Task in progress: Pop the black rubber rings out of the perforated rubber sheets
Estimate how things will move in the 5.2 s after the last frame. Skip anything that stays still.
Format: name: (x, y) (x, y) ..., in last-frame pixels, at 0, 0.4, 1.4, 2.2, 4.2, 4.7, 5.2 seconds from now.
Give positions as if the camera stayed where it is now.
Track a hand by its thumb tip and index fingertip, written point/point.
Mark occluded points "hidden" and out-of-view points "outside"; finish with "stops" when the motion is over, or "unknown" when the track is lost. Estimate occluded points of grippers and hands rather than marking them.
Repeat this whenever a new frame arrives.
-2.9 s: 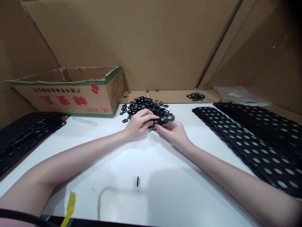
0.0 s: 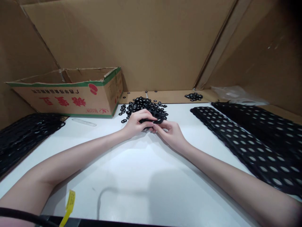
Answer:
black rubber lattice sheet with open holes: (153, 120) (150, 119) (151, 122) (144, 118) hidden hidden outside
left hand: (154, 123)/(157, 121) (143, 110)/(148, 110) (153, 119)/(158, 119) (135, 96)/(137, 100) unknown
right hand: (153, 125)/(151, 129) (151, 126)/(151, 133) (153, 125)/(153, 130) (151, 126)/(150, 133) (147, 134)/(144, 136) stops

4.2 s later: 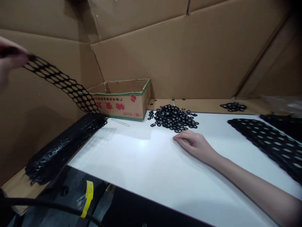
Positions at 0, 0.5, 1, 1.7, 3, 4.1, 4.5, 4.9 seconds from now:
black perforated rubber sheet with rings: (271, 142) (271, 142) (271, 142) (271, 142) (271, 142) (185, 170) (151, 145) (144, 149)
right hand: (177, 138)/(174, 140) (176, 138)/(174, 141) (177, 139)/(174, 141) (178, 139)/(174, 142) (214, 129)/(212, 127) (192, 172)/(190, 168) (183, 149)/(175, 153) (173, 142)/(174, 146)

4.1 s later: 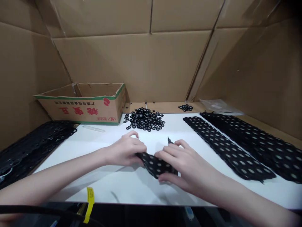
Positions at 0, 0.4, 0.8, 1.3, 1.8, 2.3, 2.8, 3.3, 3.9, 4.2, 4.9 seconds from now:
black perforated rubber sheet with rings: (153, 165) (125, 148) (119, 154) (121, 153) (124, 153) (124, 148) (122, 152) stops
white pen-shaped tool: (93, 129) (93, 129) (93, 129) (94, 126) (108, 142) (111, 152) (107, 164) (131, 132) (131, 137) stops
left hand: (146, 158)/(141, 157) (103, 142)/(102, 147) (99, 139)/(100, 141) (95, 126)/(96, 127) (124, 140)/(122, 146) (117, 138)/(115, 138) (117, 161)/(114, 161) (145, 134)/(144, 140) (145, 135)/(145, 144) (146, 136)/(146, 147) (146, 135)/(142, 147)
right hand: (159, 165)/(158, 162) (153, 147)/(148, 151) (145, 142)/(147, 145) (151, 142)/(148, 142) (151, 143)/(149, 143) (154, 135)/(153, 139) (149, 150)/(150, 149) (149, 141)/(144, 136) (150, 141)/(150, 142) stops

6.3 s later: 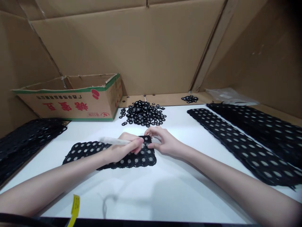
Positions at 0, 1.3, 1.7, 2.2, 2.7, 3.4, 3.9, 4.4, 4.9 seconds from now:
white pen-shaped tool: (120, 142) (125, 141) (124, 140) (127, 143) (119, 142) (125, 146) (123, 145) (123, 145) (126, 156)
left hand: (141, 136)/(134, 153) (145, 138)/(134, 150) (145, 138)/(133, 151) (145, 141)/(134, 152) (142, 138)/(132, 155) (147, 143)/(134, 155) (146, 142)/(133, 156) (146, 143)/(133, 155) (148, 151)/(137, 164)
right hand: (148, 145)/(146, 138) (149, 146)/(149, 141) (149, 146)/(148, 141) (149, 146)/(149, 141) (149, 155)/(149, 140) stops

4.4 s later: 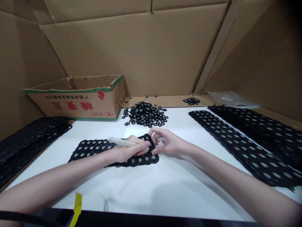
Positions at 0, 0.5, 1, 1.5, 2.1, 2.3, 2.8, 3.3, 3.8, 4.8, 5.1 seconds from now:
white pen-shaped tool: (127, 143) (129, 154) (131, 147) (126, 146) (126, 148) (130, 149) (129, 147) (129, 145) (122, 129) (127, 133) (127, 137)
left hand: (149, 142)/(136, 154) (151, 150)/(140, 161) (152, 148)/(138, 159) (148, 143)/(138, 157) (151, 147)/(137, 161) (153, 151)/(139, 164) (152, 150)/(139, 165) (151, 149)/(140, 166) (141, 126)/(140, 142) (145, 134)/(136, 146) (146, 136)/(136, 149)
right hand: (151, 155)/(151, 140) (151, 154)/(152, 141) (152, 154)/(151, 141) (155, 160)/(150, 140) (155, 161)/(149, 141) (155, 161)/(149, 143) (155, 161)/(151, 143) (156, 162)/(151, 143) (146, 142)/(149, 140) stops

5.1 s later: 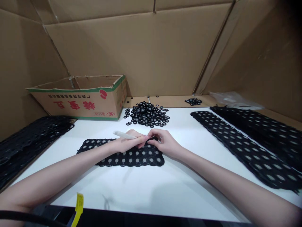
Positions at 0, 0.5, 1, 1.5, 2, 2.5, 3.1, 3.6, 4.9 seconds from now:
white pen-shaped tool: (129, 137) (120, 137) (128, 141) (130, 141) (133, 142) (127, 138) (128, 147) stops
left hand: (148, 136)/(138, 148) (142, 133)/(137, 148) (148, 139)/(144, 151) (150, 138)/(142, 150) (151, 141)/(142, 152) (148, 136)/(142, 150) (152, 144)/(143, 157) stops
right hand: (149, 141)/(148, 141) (151, 146)/(151, 139) (154, 144)/(154, 137) (154, 144)/(154, 138) (154, 144)/(153, 137) (154, 151)/(151, 136) (155, 152)/(153, 138) stops

